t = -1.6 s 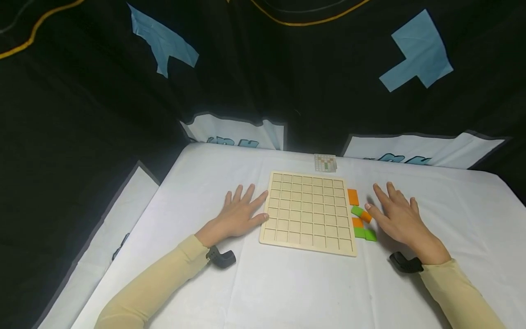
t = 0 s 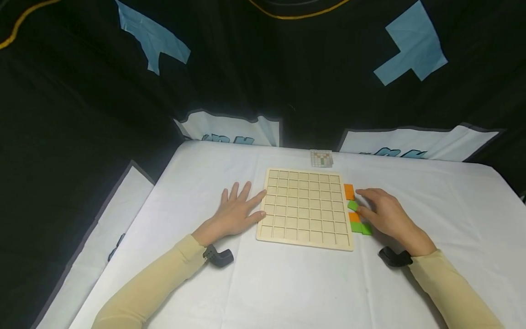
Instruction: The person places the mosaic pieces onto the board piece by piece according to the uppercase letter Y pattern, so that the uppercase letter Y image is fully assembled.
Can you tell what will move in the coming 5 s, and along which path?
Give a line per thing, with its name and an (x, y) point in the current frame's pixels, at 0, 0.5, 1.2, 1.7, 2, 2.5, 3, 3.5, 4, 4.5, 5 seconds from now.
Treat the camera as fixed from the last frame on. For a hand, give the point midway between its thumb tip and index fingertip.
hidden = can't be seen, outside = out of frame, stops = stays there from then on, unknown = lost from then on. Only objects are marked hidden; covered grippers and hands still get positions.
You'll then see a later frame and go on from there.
green square tile: (353, 206) (353, 206) (352, 206) (353, 206) (353, 207) (351, 205) (339, 205) (324, 208) (312, 214) (305, 220) (304, 222)
right hand: (349, 199) (343, 202) (343, 205) (342, 207) (342, 207) (340, 206) (329, 205) (313, 208) (300, 216) (295, 222) (293, 224)

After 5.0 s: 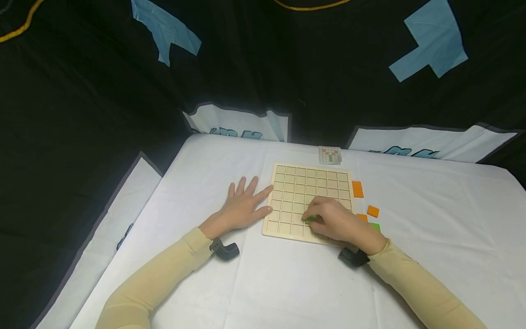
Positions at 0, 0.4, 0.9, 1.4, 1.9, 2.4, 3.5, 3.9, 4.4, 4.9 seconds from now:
right hand: (300, 221) (300, 221) (299, 221) (299, 220) (317, 215) (348, 215) (364, 226) stops

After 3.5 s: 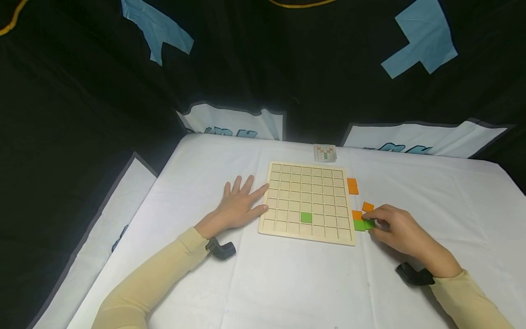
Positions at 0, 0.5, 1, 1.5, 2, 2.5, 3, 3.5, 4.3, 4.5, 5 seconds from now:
green square tile: (370, 225) (370, 225) (369, 225) (370, 225) (363, 218) (346, 210) (327, 203) (315, 204) (307, 207) stops
right hand: (359, 223) (359, 225) (359, 226) (360, 226) (352, 218) (335, 211) (317, 203) (306, 203) (297, 207) stops

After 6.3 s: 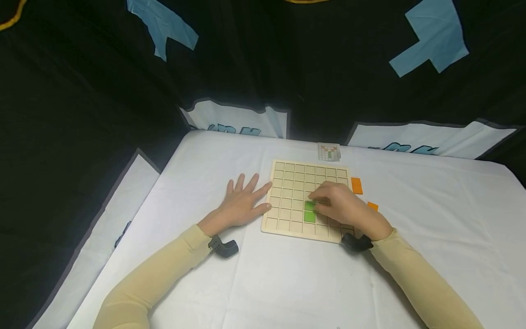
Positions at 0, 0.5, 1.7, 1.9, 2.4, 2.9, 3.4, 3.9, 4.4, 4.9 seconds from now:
green square tile: (362, 226) (362, 226) (362, 226) (362, 226) (362, 226) (362, 227) (363, 227) (364, 224) (362, 219) (340, 205)
right hand: (306, 202) (325, 204) (356, 220) (355, 221) (352, 224) (351, 227) (352, 226) (353, 226) (351, 220) (328, 205)

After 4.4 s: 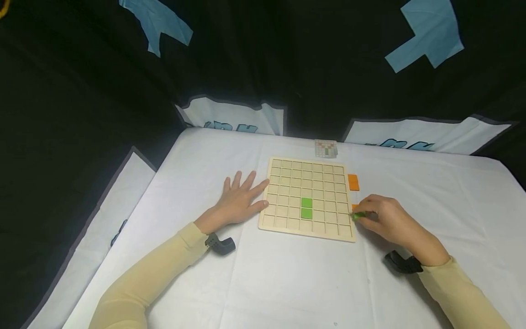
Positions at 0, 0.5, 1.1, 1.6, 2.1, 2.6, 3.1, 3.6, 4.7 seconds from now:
green square tile: (358, 216) (337, 202) (316, 190) (310, 191) stops
right hand: (347, 216) (325, 202) (305, 192) (301, 191) (297, 190) stops

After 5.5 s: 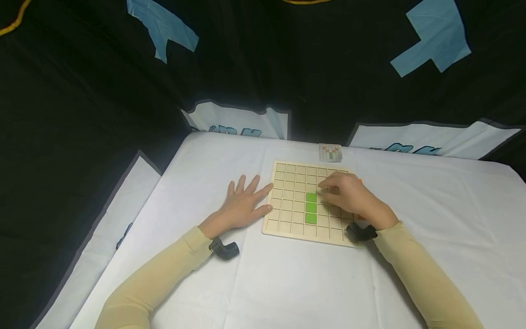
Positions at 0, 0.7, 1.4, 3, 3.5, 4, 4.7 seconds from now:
orange square tile: (375, 208) (375, 208) (375, 208) (373, 207) (373, 207) (372, 205) (366, 202)
right hand: (314, 190) (340, 193) (363, 204) (362, 207) (362, 207) (361, 206) (354, 203)

